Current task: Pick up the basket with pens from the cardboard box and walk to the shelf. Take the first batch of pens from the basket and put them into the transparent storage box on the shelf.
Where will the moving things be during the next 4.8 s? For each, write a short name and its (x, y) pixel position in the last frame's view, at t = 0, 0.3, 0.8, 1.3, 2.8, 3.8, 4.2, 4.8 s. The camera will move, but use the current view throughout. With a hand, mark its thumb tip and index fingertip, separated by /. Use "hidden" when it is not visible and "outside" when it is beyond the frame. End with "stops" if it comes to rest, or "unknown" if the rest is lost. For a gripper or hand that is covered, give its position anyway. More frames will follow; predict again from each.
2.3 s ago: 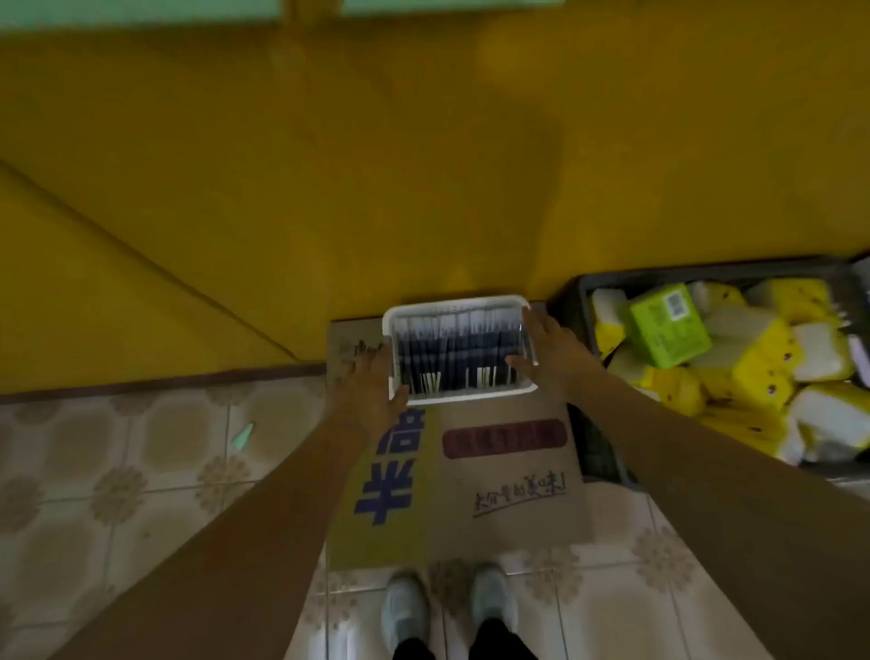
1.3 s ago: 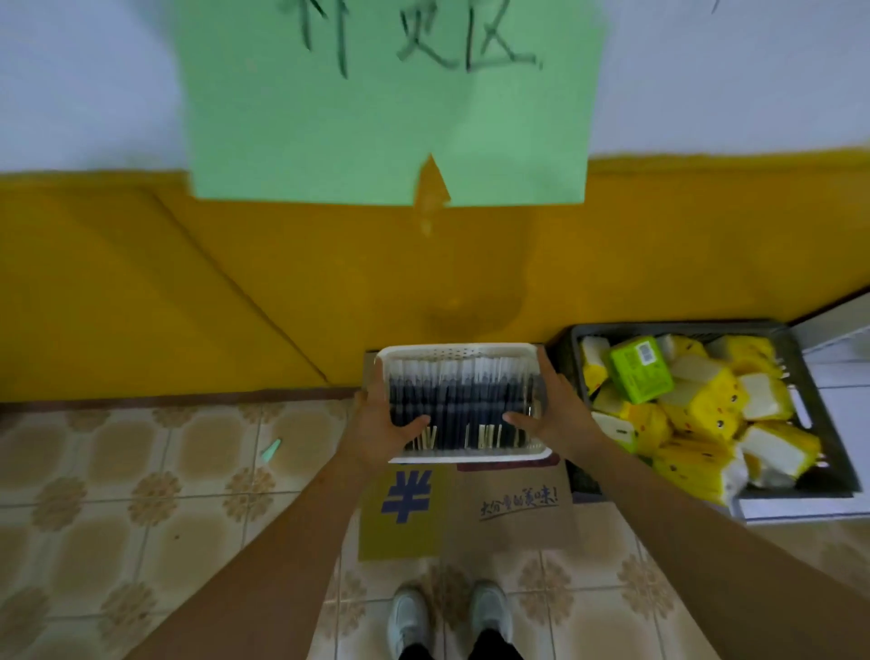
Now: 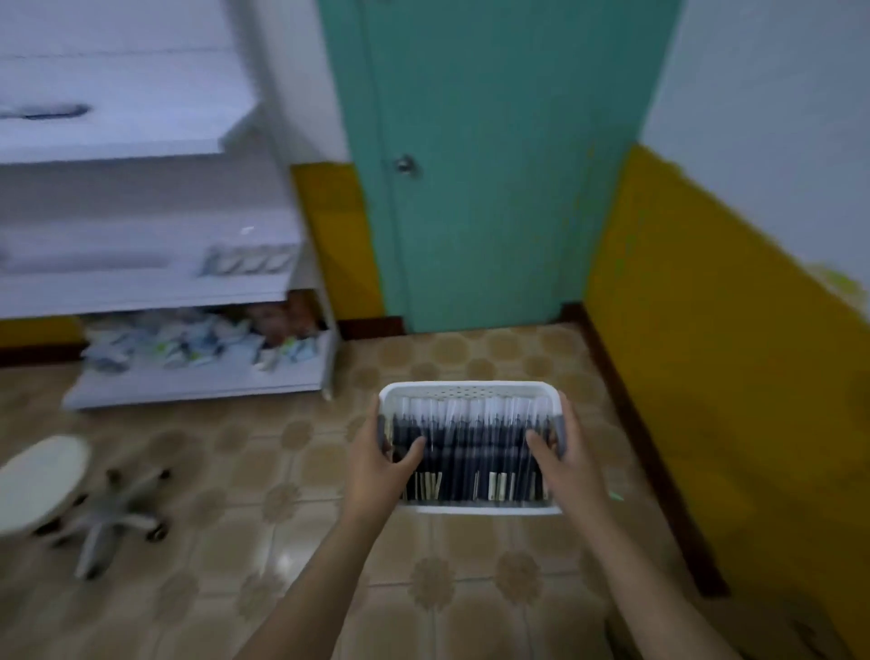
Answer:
white plastic basket of pens: (472, 446) (280, 444) (126, 416) outside outside outside outside (18, 460)
left hand: (411, 437)/(373, 390) (208, 453)/(151, 423) (42, 428)/outside outside outside outside outside outside
right hand: (512, 425)/(539, 383) (309, 403)/(331, 364) (129, 356)/(149, 329) outside outside outside outside (11, 433)/(21, 424)

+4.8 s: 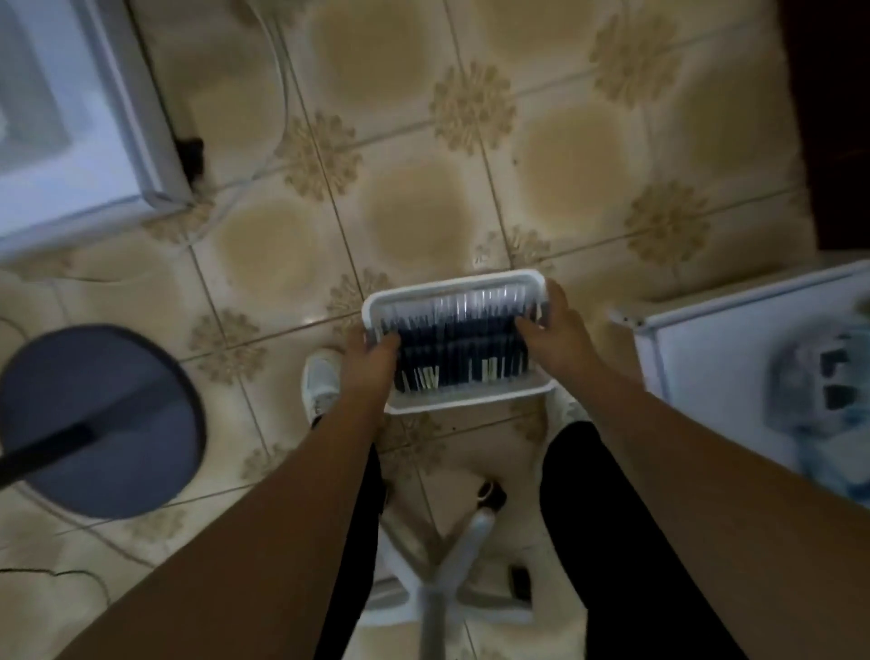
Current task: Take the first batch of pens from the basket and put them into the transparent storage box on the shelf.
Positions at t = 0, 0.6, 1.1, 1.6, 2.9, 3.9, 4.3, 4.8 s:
bunch of black pens: hidden hidden hidden (434, 337) (432, 331) (455, 353) hidden hidden
left hand: (392, 335)/(378, 325) (415, 342)/(381, 328) (440, 364)/(421, 349) (453, 356)/(406, 337) (442, 345)/(431, 334) (492, 384)/(491, 355) unknown
right hand: (516, 318)/(546, 281) (504, 332)/(541, 301) (469, 369)/(475, 358) (447, 344)/(454, 331) (412, 336)/(441, 324) (452, 367)/(449, 348) unknown

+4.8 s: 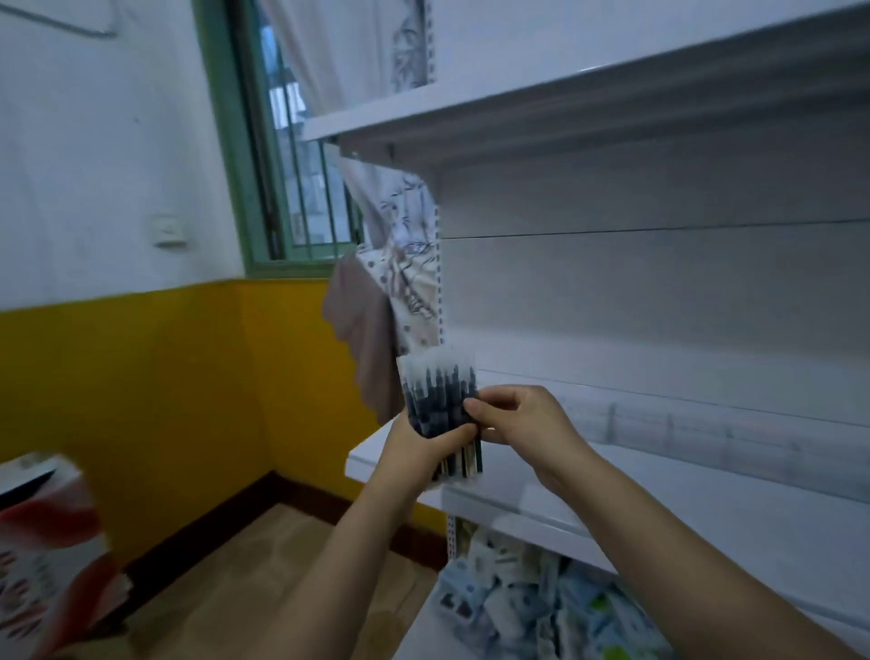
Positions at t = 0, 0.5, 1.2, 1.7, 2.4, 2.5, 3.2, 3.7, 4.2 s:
bunch of black pens: (442, 410) (435, 399) (422, 395) (415, 391) stops
black pen with clear cap: hidden (460, 399) (455, 369) (464, 347) (457, 371) (452, 375) (440, 369) stops
black pen with clear cap: hidden hidden hidden hidden hidden hidden (465, 458) (462, 399) (448, 363)
left hand: (478, 428)/(467, 395) (456, 413)/(448, 393) (440, 406)/(427, 382) (437, 400)/(418, 379) (439, 399)/(419, 377) (439, 399)/(420, 377) (438, 405)/(426, 384) (437, 399)/(421, 381) (439, 399)/(420, 380)
right hand: (468, 405)/(470, 404) (458, 394)/(460, 397) (456, 362)/(459, 360) (464, 345)/(466, 346) (457, 369)/(460, 373) (452, 375)/(454, 378) (446, 392)/(462, 409) (456, 376)/(460, 384) (456, 343)/(457, 350)

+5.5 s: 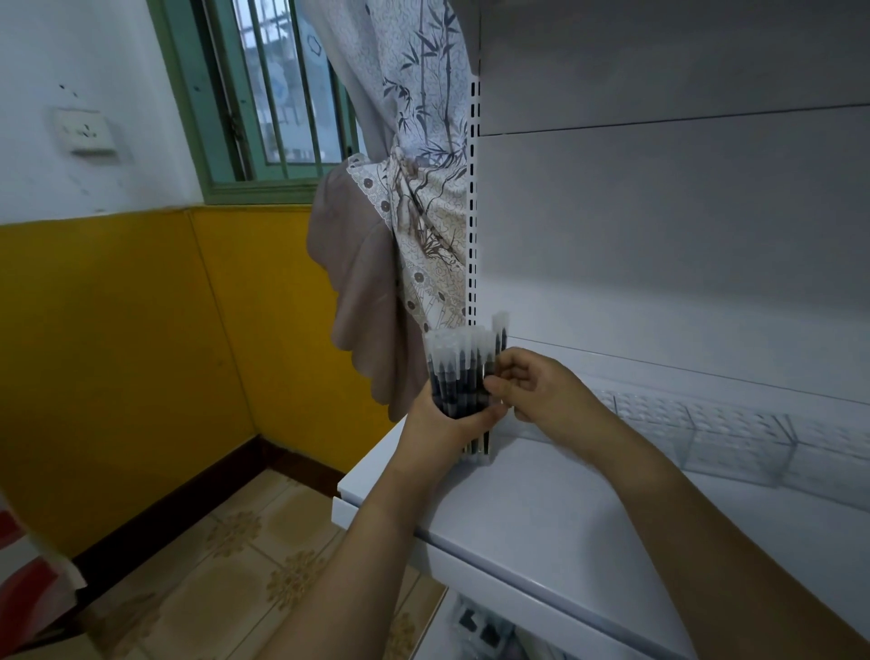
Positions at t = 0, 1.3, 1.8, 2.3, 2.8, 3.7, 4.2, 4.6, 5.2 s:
black pen with clear cap: (488, 392) (495, 375) hidden hidden hidden hidden hidden hidden hidden
black pen with clear cap: hidden hidden hidden hidden (544, 320) (515, 364) (508, 358) (508, 358) hidden
black pen with clear cap: hidden hidden hidden hidden hidden hidden (495, 396) (529, 337) (508, 372)
left hand: (504, 405)/(483, 367) (490, 403)/(467, 368) (497, 408)/(488, 370) (504, 421)/(502, 383) (500, 404)/(483, 374) (502, 401)/(482, 373) (503, 406)/(495, 376) (492, 408)/(483, 384) (494, 408)/(486, 383)
right hand: (484, 378)/(486, 376) (493, 359)/(501, 365) (472, 387)/(486, 378) (495, 397)/(504, 402) (544, 308)/(545, 308) (509, 367)/(517, 375) (486, 371)/(494, 386) (538, 307)/(539, 318) (518, 337)/(534, 367)

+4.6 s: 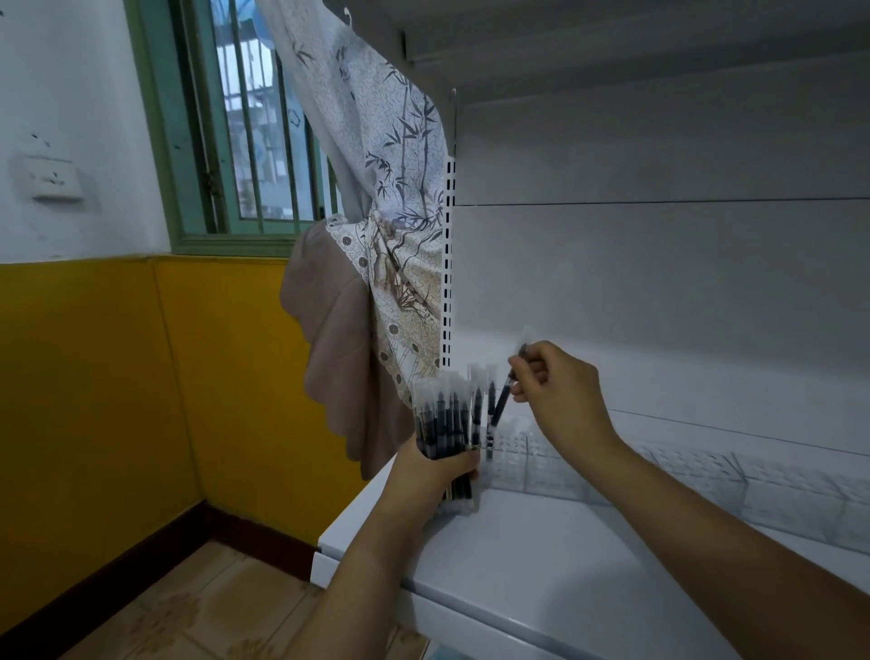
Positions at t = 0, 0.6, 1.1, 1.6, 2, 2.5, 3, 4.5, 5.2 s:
black pen with clear cap: (508, 384) (491, 417) hidden hidden hidden hidden hidden hidden hidden
black pen with clear cap: hidden hidden hidden hidden hidden hidden (532, 364) hidden (508, 412)
right hand: (516, 356)/(517, 366) (500, 383)/(514, 412) (472, 424)/(476, 419) (506, 382)/(512, 385) (493, 401)/(499, 406) (474, 400)/(487, 412) (555, 325)/(551, 337) (449, 383)/(451, 369) (498, 307)/(487, 299)

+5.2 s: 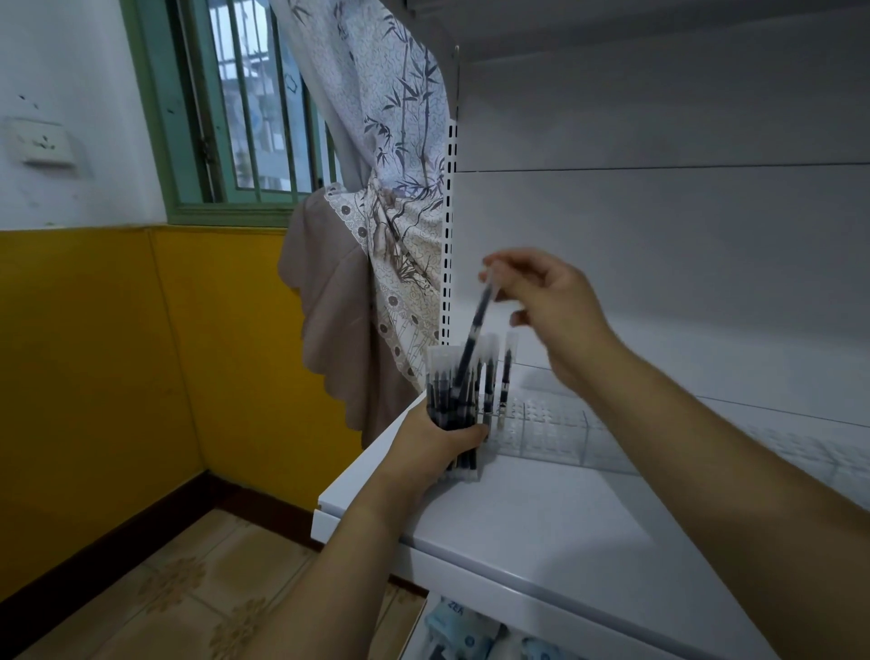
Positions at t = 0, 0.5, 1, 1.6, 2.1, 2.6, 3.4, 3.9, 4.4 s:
black pen with clear cap: (474, 333) (516, 352) (505, 389) hidden hidden hidden hidden hidden hidden
black pen with clear cap: hidden hidden hidden hidden (525, 352) (504, 393) hidden hidden hidden
black pen with clear cap: hidden hidden hidden hidden hidden hidden (501, 380) (541, 354) (520, 382)
left hand: (488, 424)/(472, 397) (475, 423)/(465, 397) (474, 421)/(466, 401) (470, 423)/(472, 410) (472, 419)/(468, 406) (483, 417)/(469, 389) (494, 427)/(487, 410) (481, 422)/(473, 406) (477, 421)/(475, 408)
right hand: (498, 270)/(487, 262) (529, 303)/(523, 298) (510, 344)/(510, 348) (470, 388)/(473, 390) (533, 322)/(532, 332) (505, 379)/(509, 389) (492, 379)/(498, 388) (539, 357)/(536, 362) (520, 382)/(530, 396)

